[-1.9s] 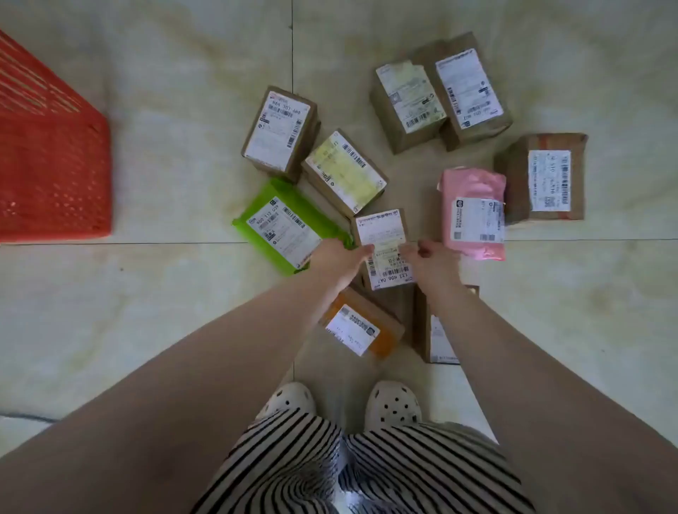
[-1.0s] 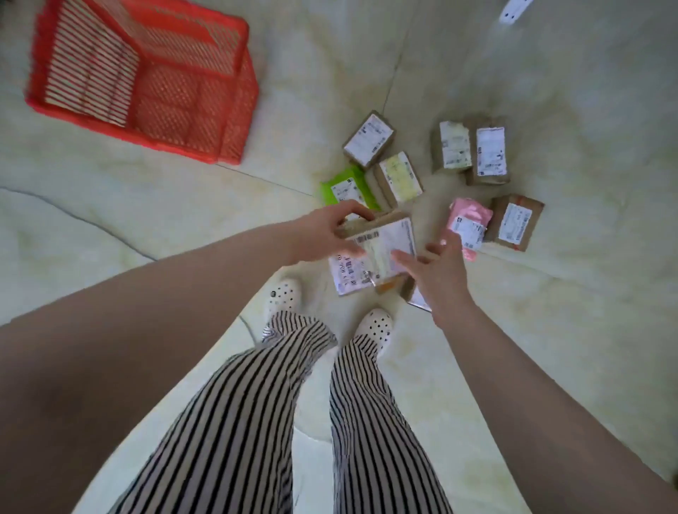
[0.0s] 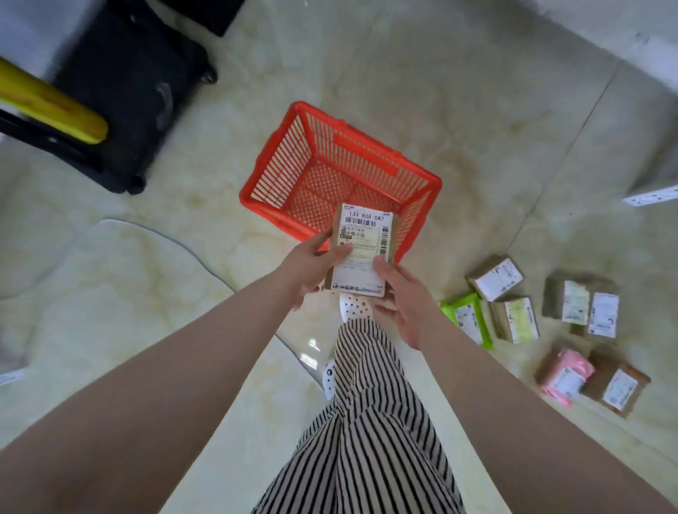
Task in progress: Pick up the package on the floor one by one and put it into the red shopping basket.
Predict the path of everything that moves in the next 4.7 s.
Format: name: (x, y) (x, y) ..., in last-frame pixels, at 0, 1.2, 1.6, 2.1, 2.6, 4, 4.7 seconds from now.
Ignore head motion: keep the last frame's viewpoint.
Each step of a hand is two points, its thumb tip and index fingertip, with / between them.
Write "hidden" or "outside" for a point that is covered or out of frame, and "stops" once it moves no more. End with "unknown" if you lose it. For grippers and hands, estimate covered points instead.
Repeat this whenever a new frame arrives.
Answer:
cardboard box with white label marked 133: (362, 250) (315, 173) stops
cardboard box with yellow label: (516, 319) (516, 319) (516, 319) (516, 319) (516, 319) (516, 319) (555, 328)
left hand: (353, 245)/(338, 226) (308, 172)/(303, 185) (312, 173)/(306, 185) (312, 162)/(303, 181) (372, 178)/(368, 189) (534, 327)/(528, 328) (561, 335)/(540, 314)
right hand: (372, 260)/(368, 259) (314, 171)/(317, 178) (318, 173)/(324, 178) (323, 165)/(322, 179) (388, 214)/(381, 217) (552, 333)/(559, 337) (560, 341)/(560, 349)

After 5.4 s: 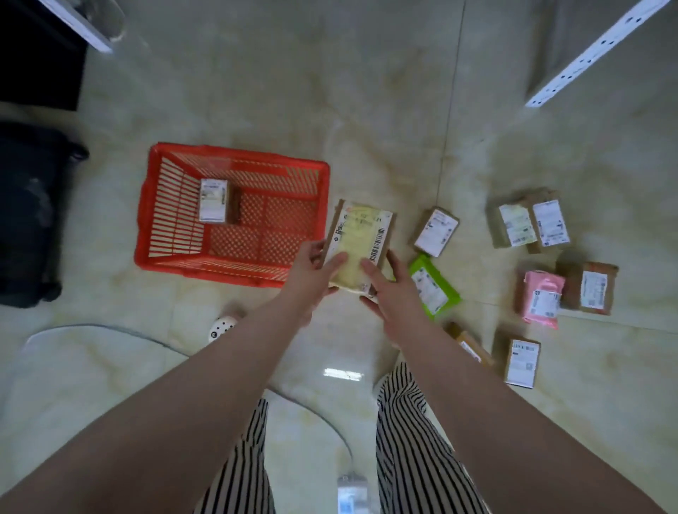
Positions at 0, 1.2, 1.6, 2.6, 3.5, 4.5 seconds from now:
cardboard box with yellow label: (359, 247) (223, 197) (248, 204) (253, 184) stops
left hand: (345, 255)/(333, 247) (212, 199)/(216, 219) (238, 213)/(242, 228) (247, 193)/(243, 205) (217, 186)/(221, 196) (471, 235)/(446, 234)
right hand: (361, 260)/(381, 247) (220, 203)/(241, 198) (244, 210)/(258, 205) (254, 190)/(261, 187) (248, 209)/(241, 213) (519, 267)/(507, 277)

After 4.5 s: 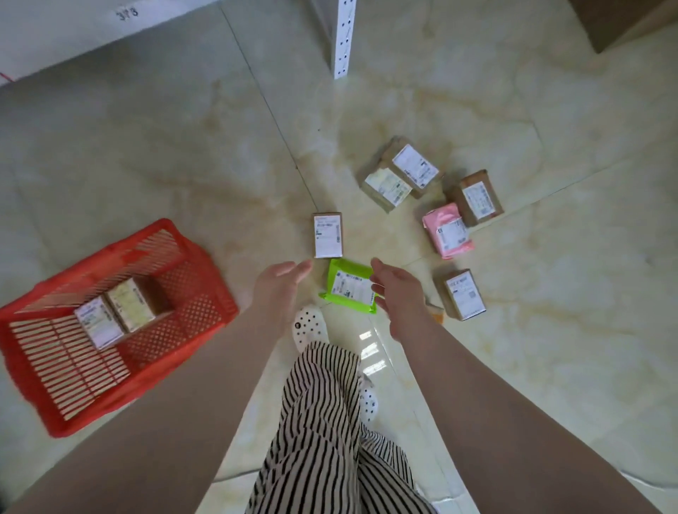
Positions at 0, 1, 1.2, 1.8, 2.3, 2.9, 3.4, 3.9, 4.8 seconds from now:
cardboard box with white label marked 666: (327, 235) (329, 234) (324, 226) (220, 202) (88, 307) (89, 325) (155, 291) stops
left hand: (311, 260)/(300, 265) (323, 241)/(321, 244) (317, 236)/(304, 237) (219, 224)/(195, 228) (73, 338)/(75, 335) (67, 340)/(98, 344) (140, 303)/(162, 311) (158, 300)/(168, 310) (94, 340)/(110, 321)
right hand: (370, 260)/(373, 269) (334, 240)/(337, 244) (329, 235)/(330, 239) (224, 214)/(245, 200) (86, 325)/(113, 299) (90, 335)/(105, 322) (156, 297)/(167, 288) (160, 292)/(175, 282) (207, 363)/(202, 360)

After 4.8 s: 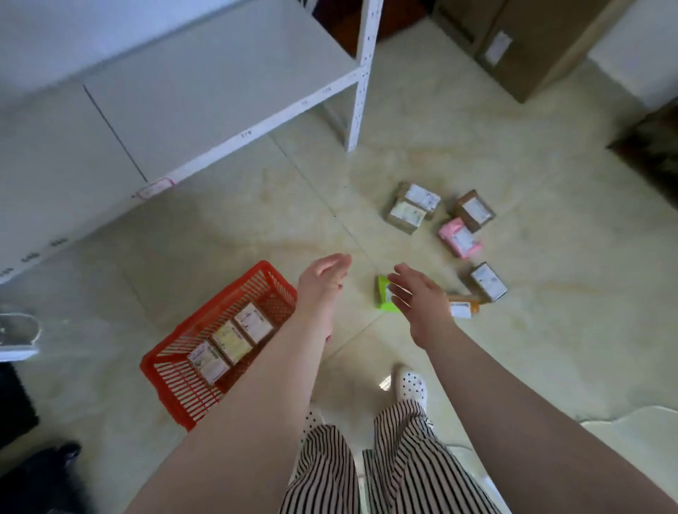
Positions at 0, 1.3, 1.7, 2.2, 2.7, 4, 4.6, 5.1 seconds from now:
cardboard box with pale stained label: (406, 215) (406, 215) (406, 215) (408, 217) (409, 198) (185, 376) (185, 365) (200, 359)
left hand: (352, 262)/(348, 259) (461, 145)/(453, 154) (410, 184)/(392, 189) (406, 208)/(392, 214) (406, 195)/(383, 201) (183, 399)/(188, 400) (182, 381)/(190, 383) (195, 372)/(204, 375)
right hand: (398, 270)/(394, 271) (507, 157)/(500, 171) (435, 194)/(437, 206) (417, 213)/(415, 221) (421, 183)/(422, 179) (184, 394)/(185, 381) (182, 373)/(190, 365) (199, 366)/(207, 357)

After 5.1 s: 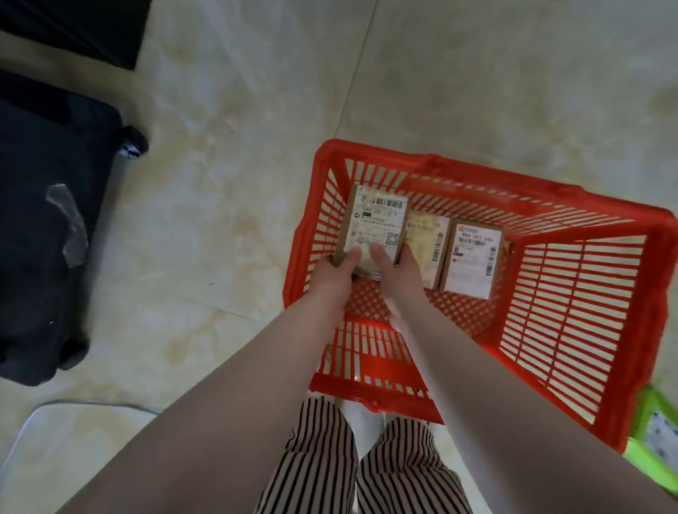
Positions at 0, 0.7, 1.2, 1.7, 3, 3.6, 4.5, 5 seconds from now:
left hand: (362, 244)/(351, 251) (422, 253)/(411, 267) unknown
right hand: (374, 242)/(384, 236) (477, 270)/(457, 283) unknown

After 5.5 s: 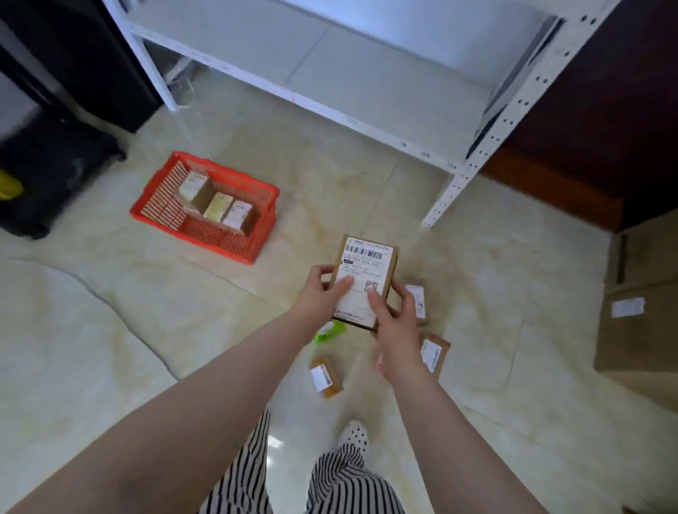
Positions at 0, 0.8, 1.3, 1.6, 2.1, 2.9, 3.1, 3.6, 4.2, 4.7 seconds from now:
cardboard box with white QR code label: (362, 281) (135, 155) (151, 120) (169, 135) (202, 182) (213, 193) stops
left hand: (350, 277)/(338, 270) (115, 150)/(118, 153) (134, 118)/(137, 128) (156, 131)/(160, 150) (196, 188)/(197, 194) (205, 197)/(201, 205) (205, 197)/(202, 205) (195, 176)/(193, 185) (214, 167)/(210, 170) (291, 299)/(289, 300)
right hand: (364, 292)/(385, 280) (137, 164)/(149, 163) (148, 121)/(166, 134) (165, 136)/(183, 147) (202, 184)/(212, 186) (215, 199)/(225, 199) (214, 199)/(225, 199) (208, 185)/(214, 192) (220, 202)/(223, 207) (292, 351)/(292, 355)

